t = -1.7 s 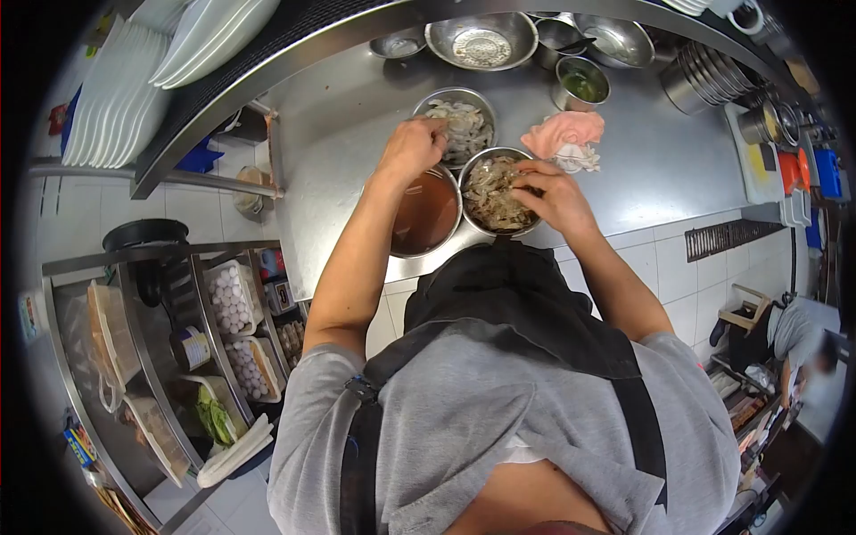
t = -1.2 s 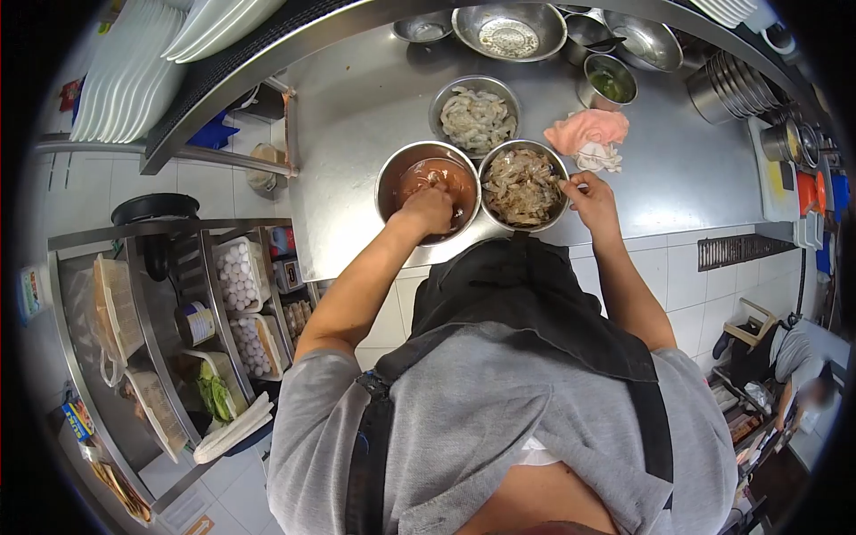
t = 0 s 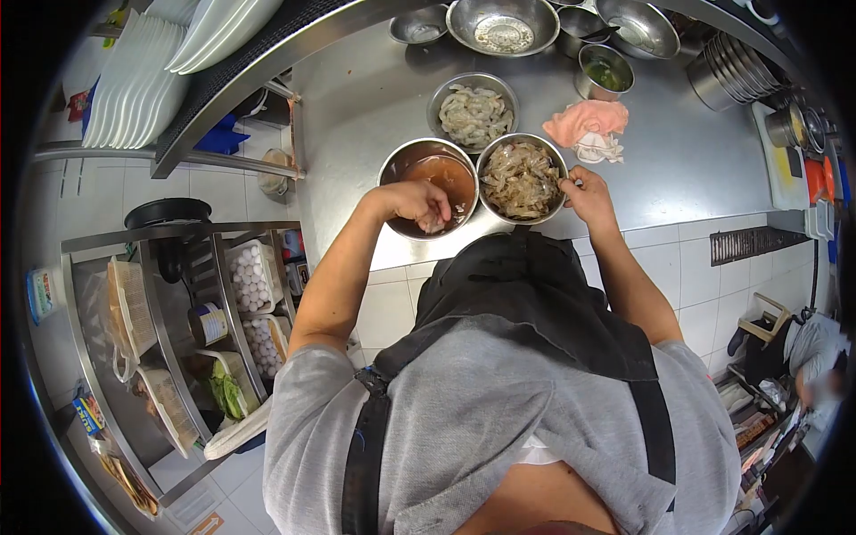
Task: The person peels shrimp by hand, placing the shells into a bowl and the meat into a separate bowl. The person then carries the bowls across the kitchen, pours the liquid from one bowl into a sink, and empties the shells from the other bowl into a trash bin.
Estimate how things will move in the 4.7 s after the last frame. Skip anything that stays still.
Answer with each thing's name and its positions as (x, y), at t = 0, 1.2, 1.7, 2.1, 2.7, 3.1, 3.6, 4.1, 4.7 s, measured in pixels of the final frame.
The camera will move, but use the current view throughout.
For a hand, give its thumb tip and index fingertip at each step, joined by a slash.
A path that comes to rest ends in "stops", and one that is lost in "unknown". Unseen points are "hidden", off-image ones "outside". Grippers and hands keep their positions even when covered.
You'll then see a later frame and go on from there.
larger steel pot: (428, 187) (428, 187) (428, 187) (428, 188) (542, 206) (733, 236) (802, 258) (833, 258) hidden
smaller steel pot: (522, 179) (522, 179) (522, 179) (528, 181) (673, 244) (746, 311) (790, 317) (817, 310) hidden
small piece of shrimp: (439, 214) (534, 168) hidden hidden hidden hidden hidden hidden hidden
left hand: (426, 223)/(445, 217) (525, 167)/(528, 148) (509, 177)/(522, 162) (388, 177)/(379, 174) (498, 188)/(480, 194) (714, 212)/(717, 212) (800, 232)/(796, 225) (834, 240)/(830, 235) unknown
right hand: (562, 178)/(565, 185) (538, 171)/(537, 175) (557, 166)/(563, 159) (568, 184)/(571, 185) (696, 263)/(692, 257) (754, 336)/(750, 337) (790, 338)/(788, 341) (817, 327)/(816, 329) unknown

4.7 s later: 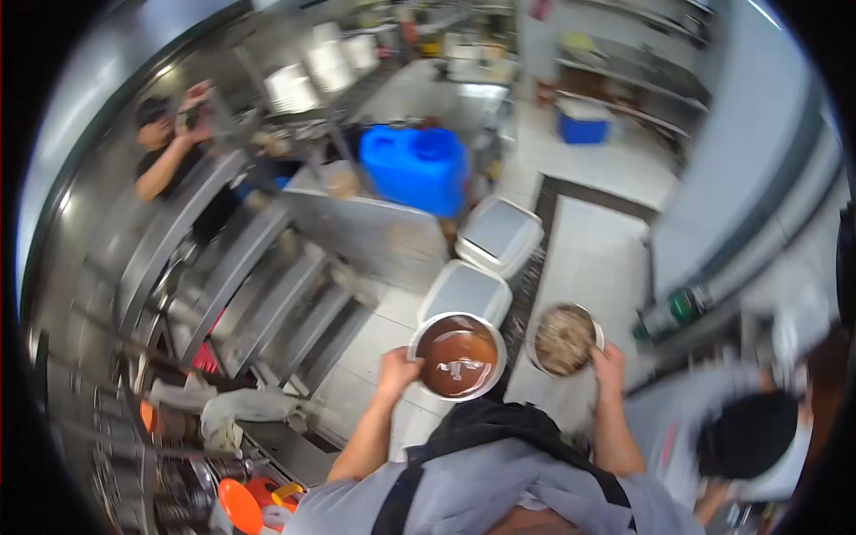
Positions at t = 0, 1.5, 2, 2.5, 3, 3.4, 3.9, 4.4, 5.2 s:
larger steel pot: (457, 356) (580, 79) (623, 54) (644, 62) (643, 59) (626, 60) stops
smaller steel pot: (564, 340) (642, 106) (665, 100) (679, 101) (683, 97) (671, 76) (608, 48) (553, 21) (503, 28)
brown trash bin swing lid: hidden (494, 73) (494, 73) (494, 73) (494, 73) (494, 73) (494, 73) (494, 73) (466, 72)
left hand: (420, 357)/(418, 353) (569, 69)/(566, 71) (617, 44)/(613, 44) (653, 59)/(652, 59) (647, 53)/(645, 53) (622, 54)/(621, 58) (605, 38)/(603, 35) (557, 24)/(552, 21) (486, 61)/(483, 63)
right hand: (592, 348)/(591, 348) (655, 108)/(657, 112) (675, 103)/(675, 104) (685, 101)/(684, 102) (692, 99)/(692, 101) (679, 77)/(680, 78) (613, 48)/(615, 49) (554, 23)/(554, 25) (512, 27)/(512, 28)

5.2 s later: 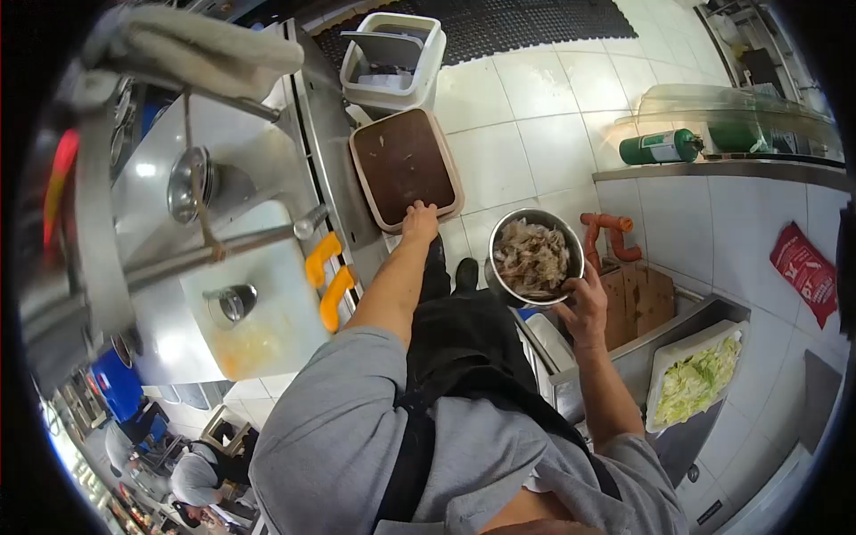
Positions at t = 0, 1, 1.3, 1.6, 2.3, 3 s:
smaller steel pot: (535, 257) (414, 193) (409, 200) (410, 198) (511, 292) (553, 500)
brown trash bin swing lid: (404, 166) (391, 164) (389, 165) (386, 156) (401, 139) (401, 139)
left hand: (432, 214)/(430, 205) (397, 166)/(390, 176) (392, 162)/(386, 174) (407, 157)/(391, 161) (504, 245)/(500, 233) (561, 490)/(561, 489)
right hand: (544, 301)/(565, 284) (426, 164)/(442, 186) (425, 169)/(436, 192) (436, 172)/(438, 189) (512, 343)/(534, 332) (532, 528)/(545, 531)

